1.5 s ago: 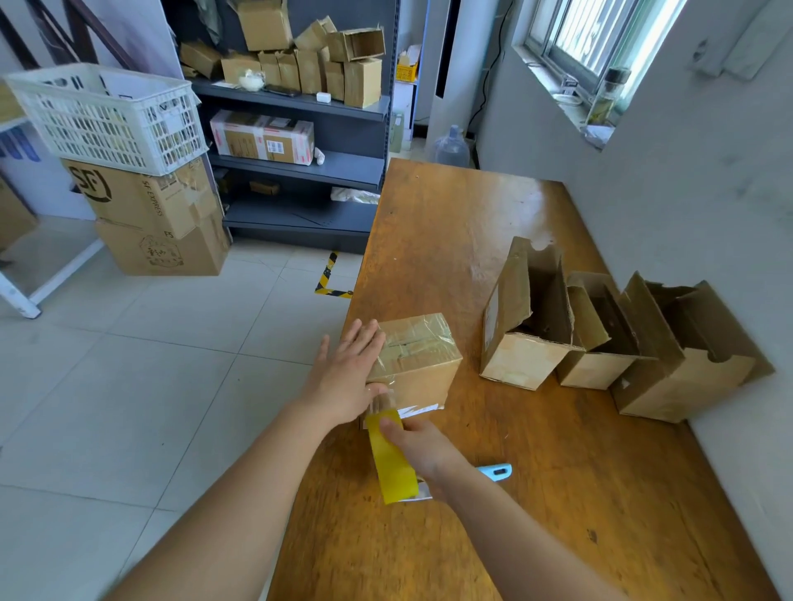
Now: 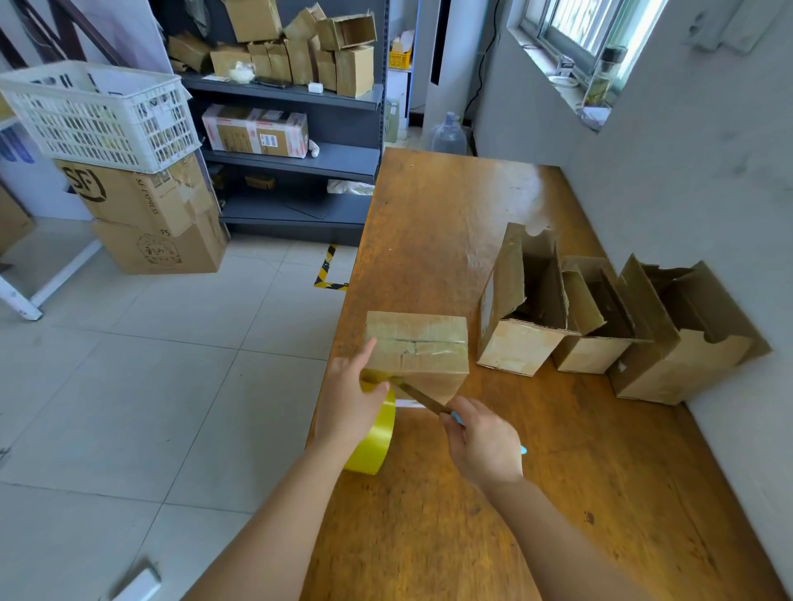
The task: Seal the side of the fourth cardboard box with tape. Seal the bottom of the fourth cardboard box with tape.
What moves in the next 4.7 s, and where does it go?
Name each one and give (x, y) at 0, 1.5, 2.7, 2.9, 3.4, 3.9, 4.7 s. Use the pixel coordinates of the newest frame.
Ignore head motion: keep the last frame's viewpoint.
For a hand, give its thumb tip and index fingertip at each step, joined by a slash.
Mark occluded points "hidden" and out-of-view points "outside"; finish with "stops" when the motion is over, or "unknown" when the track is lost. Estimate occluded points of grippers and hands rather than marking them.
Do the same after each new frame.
yellow tape roll: (373, 434) (367, 447) (361, 446) (361, 458) (348, 461) (348, 441) (472, 425)
blue-handled knife: (449, 414) (435, 396) (428, 456) stops
left hand: (385, 377)/(370, 331) (390, 405)/(368, 339) (389, 407)/(371, 340) (391, 425)/(370, 343) (380, 422)/(335, 349) (372, 399)/(337, 334) (408, 360)/(406, 329)
right hand: (445, 413)/(445, 414) (431, 405)/(446, 418) (384, 386)/(391, 351) (383, 378)/(392, 352) (368, 387)/(400, 354) (382, 358)/(384, 339) (454, 357)/(473, 365)

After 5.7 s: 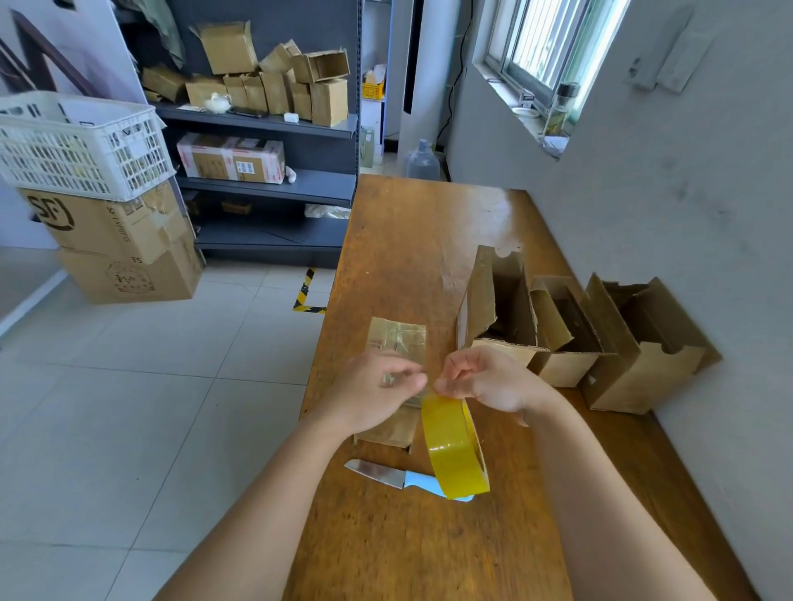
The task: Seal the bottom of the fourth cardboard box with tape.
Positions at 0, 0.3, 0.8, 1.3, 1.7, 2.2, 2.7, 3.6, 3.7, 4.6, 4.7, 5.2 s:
small taped cardboard box: (394, 378) (394, 378) (394, 378) (394, 378) (394, 378) (394, 378) (394, 378) (394, 378) (394, 378) (389, 361) stops
yellow tape roll: (455, 446) (450, 440) (407, 358) (467, 392) (483, 394) (472, 405) (465, 408) (438, 418) (434, 424) (391, 440) (378, 444) (374, 459)
left hand: (424, 376)/(429, 368) (431, 381)/(429, 388) (361, 311)/(365, 327) (346, 328)/(349, 344) (338, 354)/(339, 366) (332, 374)/(335, 386) (332, 377)/(335, 386) (349, 392)/(342, 409) (342, 373)/(340, 375) (368, 374)/(359, 337) (355, 376)/(354, 339) (354, 369)/(356, 332)
right hand: (435, 388)/(443, 395) (427, 374)/(436, 384) (392, 383)/(408, 385) (434, 335)/(473, 368) (446, 342)/(472, 364) (433, 357)/(464, 373) (431, 360)/(457, 372) (429, 376)/(448, 399) (424, 375)/(445, 403) (375, 402)/(380, 411) (366, 397)/(368, 412) (354, 402)/(368, 419)

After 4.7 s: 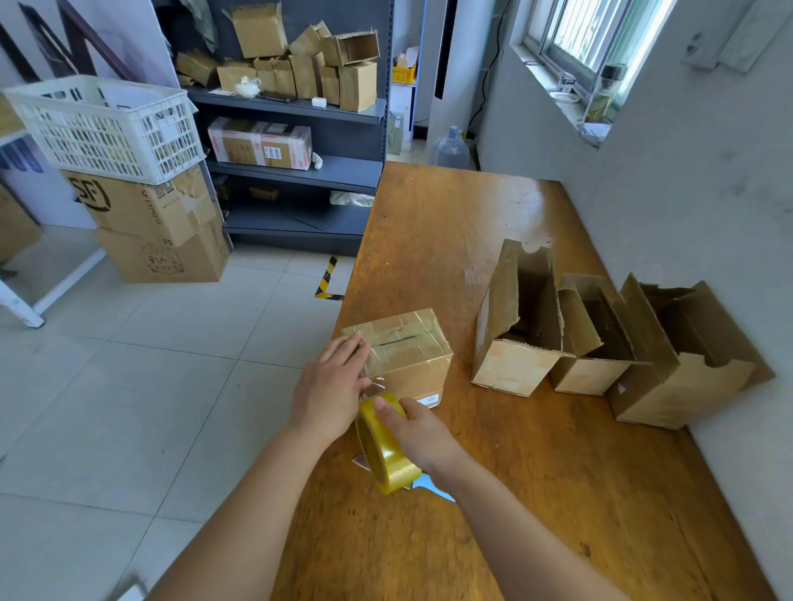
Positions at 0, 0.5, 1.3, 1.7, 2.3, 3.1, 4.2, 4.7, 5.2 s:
yellow tape roll: (387, 444) (382, 458) (379, 463) (381, 462) (371, 461) (357, 453) (359, 455) (354, 449) (347, 447)
blue-handled knife: (419, 481) (419, 481) (419, 481) (419, 481) (413, 485) (442, 431) (420, 400) (415, 394) (406, 395)
left hand: (367, 371)/(367, 333) (366, 364)/(370, 326) (379, 406)/(345, 357) (383, 410)/(358, 351) (387, 420)/(354, 350) (376, 420)/(343, 347) (385, 414)/(351, 343) (381, 405)/(349, 337) (373, 405)/(342, 337)
right hand: (376, 395)/(378, 409) (364, 399)/(379, 415) (361, 445)/(364, 440) (367, 449)/(365, 441) (437, 497)/(439, 475) (461, 442)/(456, 432) (454, 438)/(442, 430) (432, 398)/(421, 386) (421, 398)/(415, 390)

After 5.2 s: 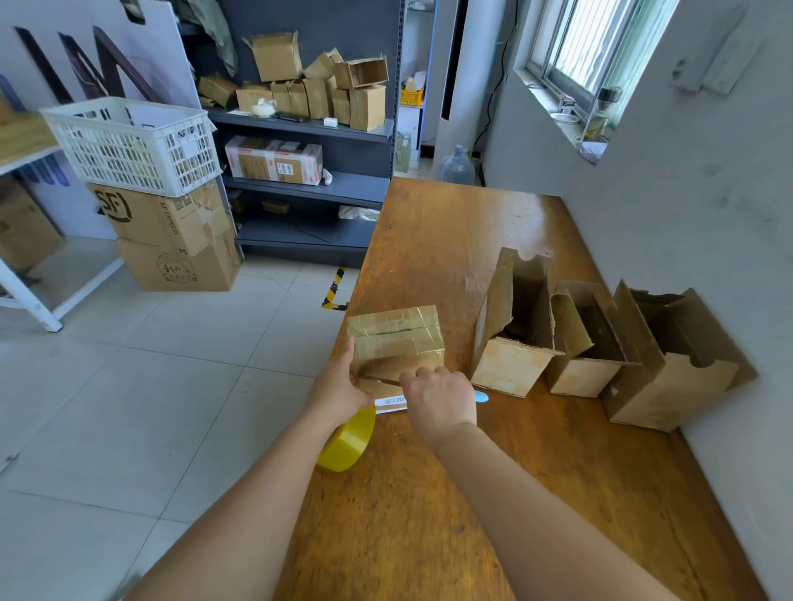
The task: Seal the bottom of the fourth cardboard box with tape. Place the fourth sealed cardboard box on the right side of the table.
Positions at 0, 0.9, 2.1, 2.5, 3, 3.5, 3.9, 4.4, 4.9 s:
small taped cardboard box: (395, 354) (395, 358) (397, 353) (398, 353) (396, 358) (396, 358) (396, 358) (401, 352) (400, 338)
yellow tape roll: (348, 436) (353, 442) (345, 481) (344, 470) (361, 456) (388, 494) (385, 521) (399, 515) (399, 515)
blue-handled knife: (404, 385) (414, 476) (417, 470) stops
left hand: (373, 397)/(346, 333) (374, 402)/(343, 340) (368, 424)/(365, 427) (361, 414)/(362, 416) (362, 404)/(368, 404) (396, 441)/(397, 429) (366, 462)/(378, 442) (375, 358)/(374, 346) (380, 328)/(365, 297)
right hand: (418, 389)/(413, 382) (424, 471)/(413, 463) (367, 367)/(374, 350) (349, 379)/(376, 356) (365, 397)/(378, 397) (399, 437)/(405, 445) (373, 439)/(382, 450) (397, 405)/(419, 395) (440, 342)/(456, 322)

